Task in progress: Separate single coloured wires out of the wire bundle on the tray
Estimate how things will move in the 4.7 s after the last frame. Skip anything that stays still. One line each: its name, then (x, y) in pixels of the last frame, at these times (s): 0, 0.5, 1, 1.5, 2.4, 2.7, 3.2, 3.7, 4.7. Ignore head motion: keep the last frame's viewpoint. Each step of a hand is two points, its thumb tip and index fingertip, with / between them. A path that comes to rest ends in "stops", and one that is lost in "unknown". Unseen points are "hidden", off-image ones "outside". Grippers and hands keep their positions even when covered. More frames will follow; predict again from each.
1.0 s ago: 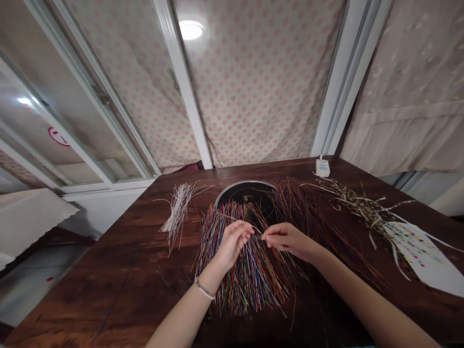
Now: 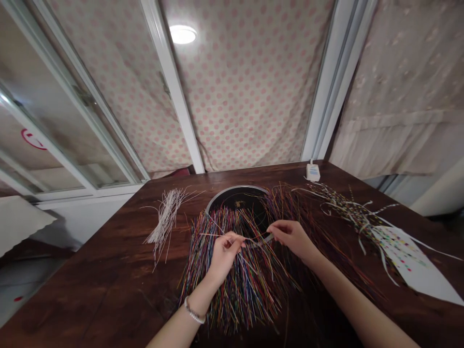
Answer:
thin white wire: (236, 238) (236, 233) (234, 234) (240, 231) (251, 217) (220, 247) (242, 240) (239, 234) (242, 208)
thin orange-brown wire: (257, 241) (251, 234) (256, 250) (259, 224) (291, 208) (289, 227) (252, 250) (251, 255) (287, 204)
left hand: (246, 237)/(247, 245) (243, 235)/(244, 243) (236, 234)/(237, 240) (237, 234)/(239, 237) (208, 225)/(208, 229) (213, 222)/(214, 226) (237, 231)/(237, 217) (245, 238)/(240, 219) (232, 230)/(226, 211)
right hand: (270, 229)/(267, 233) (261, 240)/(258, 250) (271, 259)/(272, 270) (281, 218)/(277, 223) (314, 203)/(309, 206) (295, 228)/(295, 231) (254, 256)/(254, 258) (249, 262)/(248, 263) (284, 207)/(282, 199)

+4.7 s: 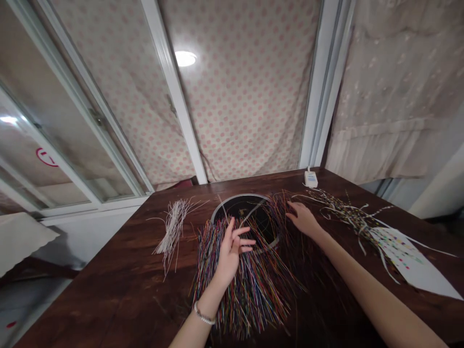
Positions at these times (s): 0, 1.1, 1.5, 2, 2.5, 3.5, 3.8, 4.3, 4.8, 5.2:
thin white wire: (248, 216) (280, 240) (276, 238) (277, 236) (276, 237) (162, 227) hidden hidden hidden hidden
left hand: (240, 236)/(233, 218) (261, 250)/(260, 272) (260, 248)/(257, 268) (241, 236)/(248, 238) (265, 253)/(271, 268) (164, 227)/(164, 230) (180, 224)/(180, 219) (270, 249)/(271, 244) (267, 235)/(269, 242) (266, 237)/(267, 236)
right hand: (287, 214)/(284, 206) (270, 252)/(268, 250) (280, 227)/(278, 225) (294, 215)/(292, 215) (282, 224)/(280, 221) (276, 227)/(277, 229) (268, 253)/(267, 246) (278, 248)/(275, 246) (265, 242)/(267, 248) (266, 241)/(267, 246)

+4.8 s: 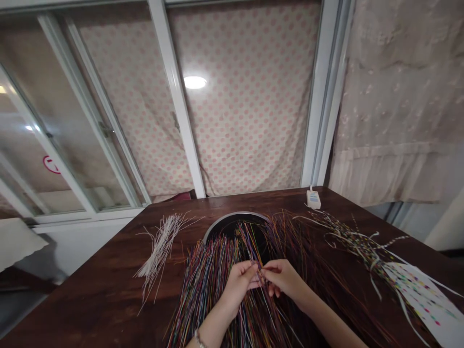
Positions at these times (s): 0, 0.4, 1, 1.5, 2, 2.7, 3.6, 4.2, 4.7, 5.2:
left hand: (261, 264)/(263, 273) (259, 267)/(261, 265) (256, 266)/(259, 262) (256, 270)/(259, 261) (258, 268)/(259, 264) (258, 268)/(258, 266) (253, 268)/(256, 260) (257, 273)/(257, 257) (259, 272)/(259, 258) (257, 266)/(250, 253)
right hand: (259, 272)/(261, 280) (260, 271)/(261, 277) (270, 274)/(268, 269) (261, 273)/(262, 268) (261, 276)/(261, 267) (261, 276)/(261, 268) (263, 270)/(265, 268) (260, 278)/(259, 279) (260, 276)/(261, 283) (261, 274)/(260, 279)

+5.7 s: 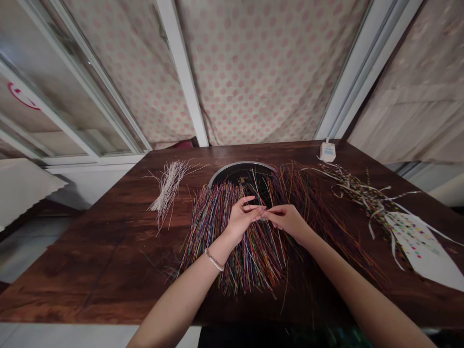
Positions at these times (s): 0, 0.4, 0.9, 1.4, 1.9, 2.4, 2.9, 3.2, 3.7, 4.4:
thin white wire: hidden hidden hidden hidden hidden hidden (261, 206) (258, 214) (257, 213) (251, 207)
left hand: (264, 208)/(255, 198) (265, 209)/(257, 200) (264, 206)/(259, 203) (264, 211)/(250, 194) (264, 208)/(265, 206) (265, 209)/(266, 208) (263, 207)/(263, 208) (250, 199)/(250, 199) (247, 196)/(248, 197) (243, 194)/(243, 195)
right hand: (264, 214)/(263, 218) (265, 214)/(264, 221) (265, 216)/(264, 222) (268, 209)/(267, 208) (265, 212)/(265, 215) (265, 215)/(263, 218) (265, 217)/(263, 220) (266, 226)/(264, 229) (267, 220)/(264, 224) (267, 216)/(261, 214)

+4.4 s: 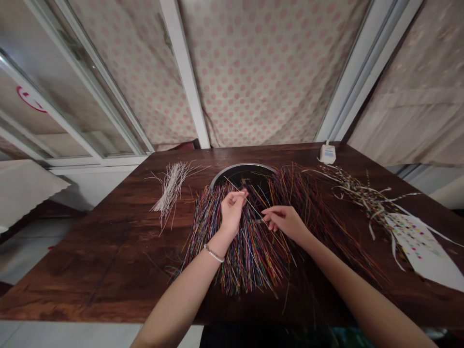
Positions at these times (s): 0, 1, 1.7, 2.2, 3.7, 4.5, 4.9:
thin white wire: (252, 208) (247, 196) (244, 193) (242, 195) (237, 194) (237, 194) (243, 196)
thin dark wire: (261, 210) (260, 202) (265, 196) (266, 197) (265, 194) (265, 198) (267, 205)
left hand: (245, 195)/(245, 196) (244, 192)/(250, 194) (244, 193)/(249, 195) (247, 196)/(250, 199) (243, 194)/(244, 202) (245, 195)/(247, 201) (253, 198)/(256, 202)
right hand: (268, 216)/(262, 215) (269, 209)/(267, 208) (283, 198)/(283, 198) (283, 201)/(280, 205) (285, 203)/(281, 196) (284, 201)/(281, 203) (279, 214)/(283, 219)

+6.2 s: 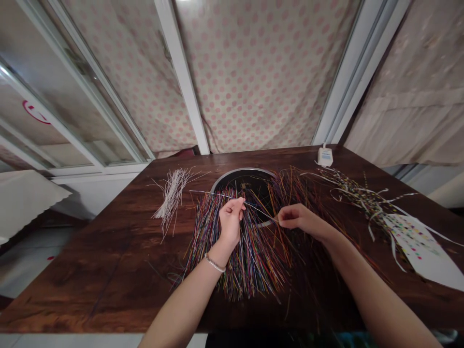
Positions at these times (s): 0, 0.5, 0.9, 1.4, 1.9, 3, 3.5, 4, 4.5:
thin white wire: (236, 198) (264, 195) (248, 202) (244, 197) (238, 194) hidden (169, 179) hidden hidden
thin dark wire: (265, 213) (298, 191) (281, 197) (263, 222) (261, 225) (299, 207) (298, 206) hidden hidden
left hand: (244, 200)/(245, 205) (232, 197)/(234, 202) (246, 200)/(248, 203) (248, 200)/(251, 199) (256, 205)/(257, 202) unknown
right hand: (281, 222)/(283, 224) (319, 194)/(320, 194) (293, 202)/(294, 202) (265, 227)/(265, 229) (262, 227)/(262, 229) (303, 208)/(301, 206) (301, 209)/(300, 205) (308, 207)/(307, 214) (279, 218)/(275, 217)

